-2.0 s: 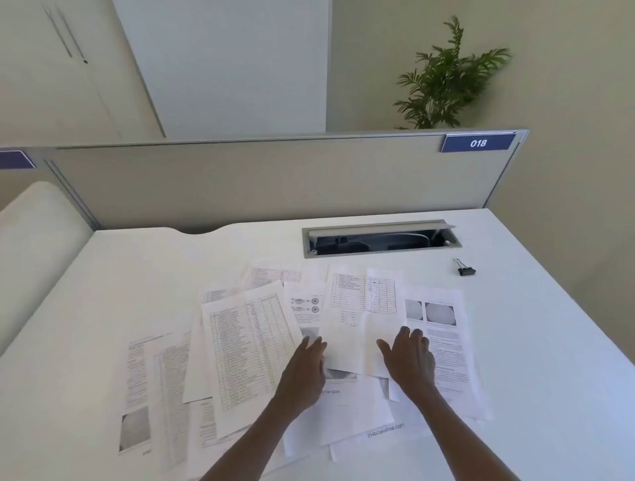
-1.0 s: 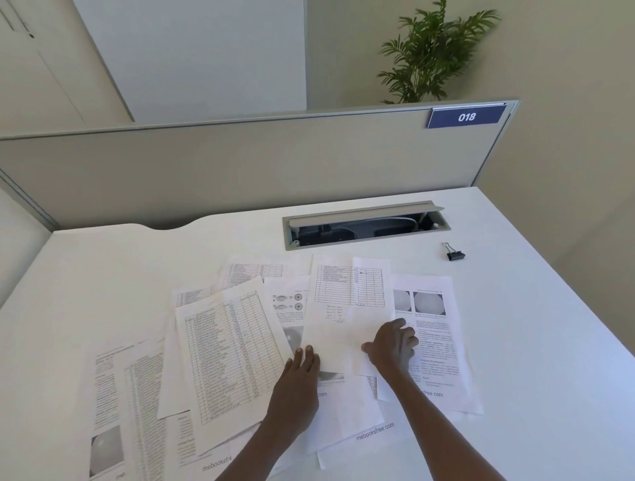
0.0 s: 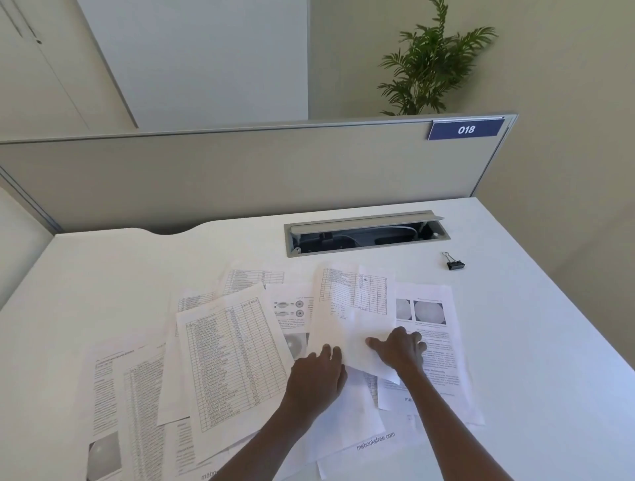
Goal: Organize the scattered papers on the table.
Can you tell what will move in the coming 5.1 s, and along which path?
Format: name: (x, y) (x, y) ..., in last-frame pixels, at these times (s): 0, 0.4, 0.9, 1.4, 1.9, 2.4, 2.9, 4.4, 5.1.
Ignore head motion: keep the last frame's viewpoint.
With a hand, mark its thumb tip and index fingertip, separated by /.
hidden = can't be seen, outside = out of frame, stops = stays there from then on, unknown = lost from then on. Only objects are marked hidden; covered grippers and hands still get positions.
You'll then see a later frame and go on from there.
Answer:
creased sheet with short table and handwriting: (354, 319) (354, 316) (349, 334) (322, 356) (308, 353) (313, 357) (297, 347) hidden hidden
printed page with two round photos: (436, 347) (436, 347) (436, 347) (436, 347) (418, 349) (417, 347) (404, 300) (307, 350) (297, 362)
long table sheet with handwritten note: hidden hidden hidden (370, 339) (370, 339) (370, 339) (370, 339) (370, 339) (400, 368)
left hand: (339, 366)/(329, 360) (335, 365)/(332, 356) (308, 333)/(304, 358) (294, 343)/(294, 334) (278, 344)/(279, 337) (282, 348)/(284, 339) (268, 335)/(267, 326) (280, 340)/(284, 335) (270, 348)/(272, 340)
right hand: (369, 340)/(396, 340) (383, 342)/(388, 342) (389, 354)/(390, 344) (367, 371)/(369, 367) (427, 374)/(470, 377) (437, 370)/(464, 367) (448, 314)/(452, 312) (374, 344)/(386, 335) (405, 389)/(453, 384)

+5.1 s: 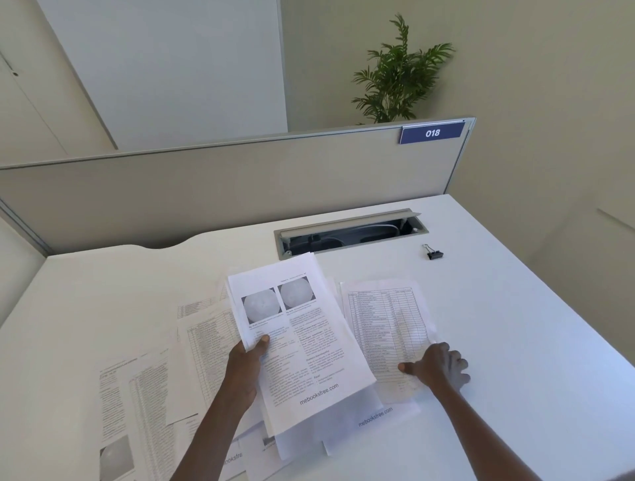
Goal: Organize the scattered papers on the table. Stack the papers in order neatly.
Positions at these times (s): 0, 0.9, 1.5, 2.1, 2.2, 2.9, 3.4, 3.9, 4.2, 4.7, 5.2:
printed page with two round photos: (298, 340) (314, 337) hidden hidden hidden hidden hidden hidden hidden hidden hidden
long table sheet with handwritten note: (389, 335) (459, 269) (380, 318) (331, 329) (327, 331) (263, 332) (233, 336) (218, 338) (213, 344) (219, 351) (236, 357)
page with eye diagrams and four eye photos: hidden hidden hidden hidden hidden hidden (316, 330) (315, 334) (318, 333) (333, 309) (309, 255)
left hand: (270, 338)/(271, 330) (277, 337)/(282, 331) (295, 328)/(303, 322) (253, 316)/(282, 313) (236, 314)/(277, 310) (235, 340)/(235, 323) (216, 346)/(216, 331) (204, 346)/(205, 332) (197, 351)/(198, 336) (198, 354)/(199, 344) (224, 351)/(226, 345)
right hand: (398, 368)/(441, 359) (445, 275)/(448, 273) (397, 310)/(396, 299) (362, 325)/(368, 307) (359, 325)/(366, 307) (356, 353)/(373, 346) (331, 362)/(359, 352) (328, 369)/(353, 351) (348, 355)/(356, 346) (367, 318)/(372, 316) (353, 277)/(358, 269)

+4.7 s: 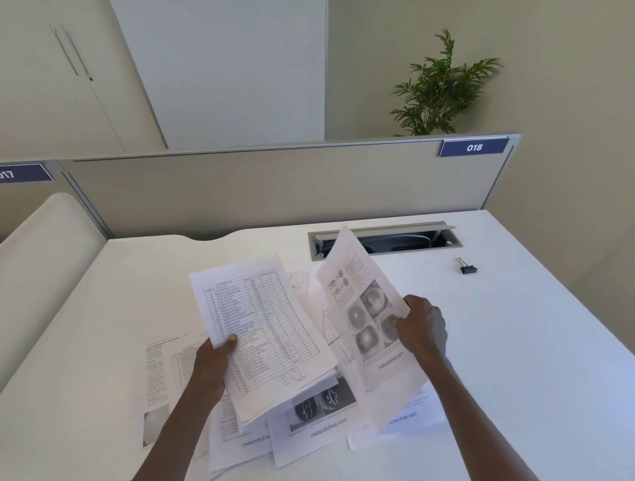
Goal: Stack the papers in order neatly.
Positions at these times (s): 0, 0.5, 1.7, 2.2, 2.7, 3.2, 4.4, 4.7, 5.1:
long table sheet with handwritten note: (262, 333) (276, 338) hidden hidden hidden hidden hidden hidden hidden
page with eye diagrams and four eye photos: (365, 309) (349, 254) (324, 315) (323, 299) (327, 314) (315, 320) (248, 349) (248, 365) (268, 373)
text page headed 14: (412, 415) (412, 415) (412, 415) (412, 415) (412, 415) (412, 415) (361, 365) (362, 362) (398, 344)
left hand: (236, 338)/(237, 330) (259, 339)/(260, 333) (296, 322)/(300, 315) (296, 300)/(295, 289) (305, 324)/(300, 312) (290, 315)/(290, 299) (224, 353)/(220, 326) (224, 368)/(221, 345) (242, 374)/(237, 353)
right hand: (398, 322)/(402, 320) (390, 279)/(395, 272) (357, 317)/(368, 302) (361, 313)/(363, 302) (354, 336)/(356, 320) (346, 322)/(351, 309) (373, 377)/(405, 364) (398, 357)/(404, 351) (416, 307)/(416, 307)

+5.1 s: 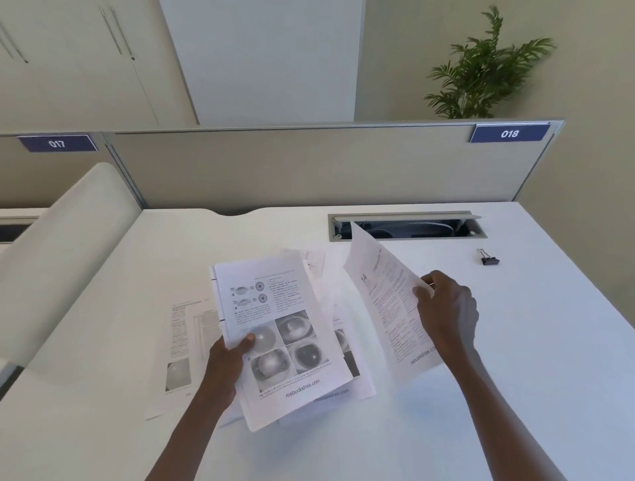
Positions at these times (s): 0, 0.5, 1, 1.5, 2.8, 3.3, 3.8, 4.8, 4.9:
text page headed 14: (395, 305) (347, 296) (305, 312) (301, 323) (219, 267) (223, 277) (243, 285) hidden hidden
page with four dark photos: (349, 362) (349, 362) (349, 362) (349, 362) (311, 365) (326, 355) (345, 288) (269, 299) (265, 296)
left hand: (254, 336)/(251, 316) (279, 322)/(282, 310) (272, 323)/(281, 316) (275, 318)/(278, 311) (219, 287)/(218, 280) (218, 296)/(218, 290) (240, 297)/(241, 293) (244, 286)/(259, 292) (227, 278)/(253, 286)
right hand: (426, 288)/(427, 288) (382, 273)/(386, 267) (340, 307)/(354, 288) (331, 319)/(344, 302) (313, 341)/(346, 327) (343, 323)/(359, 331) (379, 278)/(382, 292) (314, 292)/(321, 290) (310, 291)/(316, 290)

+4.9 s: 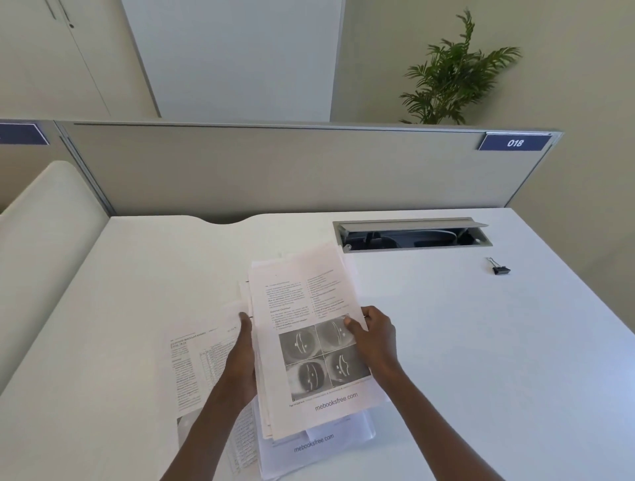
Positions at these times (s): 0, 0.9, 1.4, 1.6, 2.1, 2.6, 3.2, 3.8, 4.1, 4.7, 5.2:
page with four dark photos: (314, 339) (256, 320) (251, 326) (250, 326) (234, 330) (263, 318) hidden hidden hidden hidden hidden
sheet with long printed table: hidden (325, 342) (334, 330) (337, 330) (355, 300) (341, 245) (302, 297) (294, 292) (286, 298) (234, 322) (226, 329)
mostly blank sheet with short table: hidden hidden hidden hidden (293, 305) hidden hidden hidden hidden (314, 321) (312, 320)
left hand: (251, 312)/(280, 318) (229, 326)/(232, 312) (223, 331)/(224, 316) (222, 331)/(223, 317) (205, 333)/(206, 320) (243, 313)/(243, 305) (271, 312)/(280, 307) (277, 293)/(274, 285) (264, 309)/(267, 295) (214, 334)/(213, 313) (205, 340)/(204, 322)
right hand: (347, 321)/(352, 318) (326, 339)/(364, 318) (348, 323)/(374, 318) (357, 317)/(374, 313) (381, 283)/(389, 295) (376, 240)/(388, 250) (337, 295)/(350, 283) (323, 306)/(336, 290) (325, 289)/(333, 289) (322, 356)/(357, 341) (329, 354)/(352, 343)

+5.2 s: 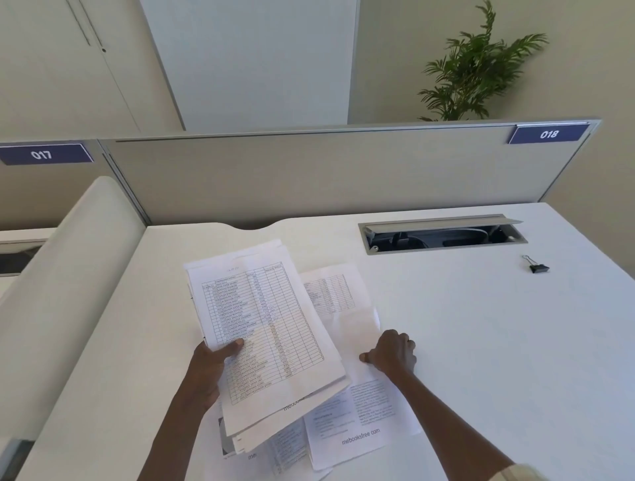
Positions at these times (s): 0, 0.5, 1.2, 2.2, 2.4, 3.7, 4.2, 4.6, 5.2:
sheet with long printed table: (263, 332) (267, 338) (284, 337) hidden hidden hidden hidden hidden hidden
mostly blank sheet with short table: (342, 322) (348, 321) (352, 259) (313, 315) (309, 319) (281, 335) (283, 338) (277, 336) (287, 327)
two-column text page: (355, 407) (355, 407) (355, 407) (355, 407) (355, 407) (354, 381) (360, 368) (369, 339) (371, 287)
left hand: (243, 343)/(241, 325) (246, 349)/(246, 333) (262, 348)/(260, 334) (284, 330)/(295, 322) (249, 302)/(277, 304) (254, 346)/(253, 329) (255, 347)/(254, 330) (253, 341)/(251, 327) (276, 332)/(274, 319)
right hand: (362, 357)/(385, 345) (391, 345)/(391, 344) (393, 275)/(399, 279) (354, 342)/(364, 316) (349, 342)/(359, 315) (365, 372)/(385, 357) (376, 367)/(383, 357) (393, 333)/(404, 319) (370, 287)/(397, 252)

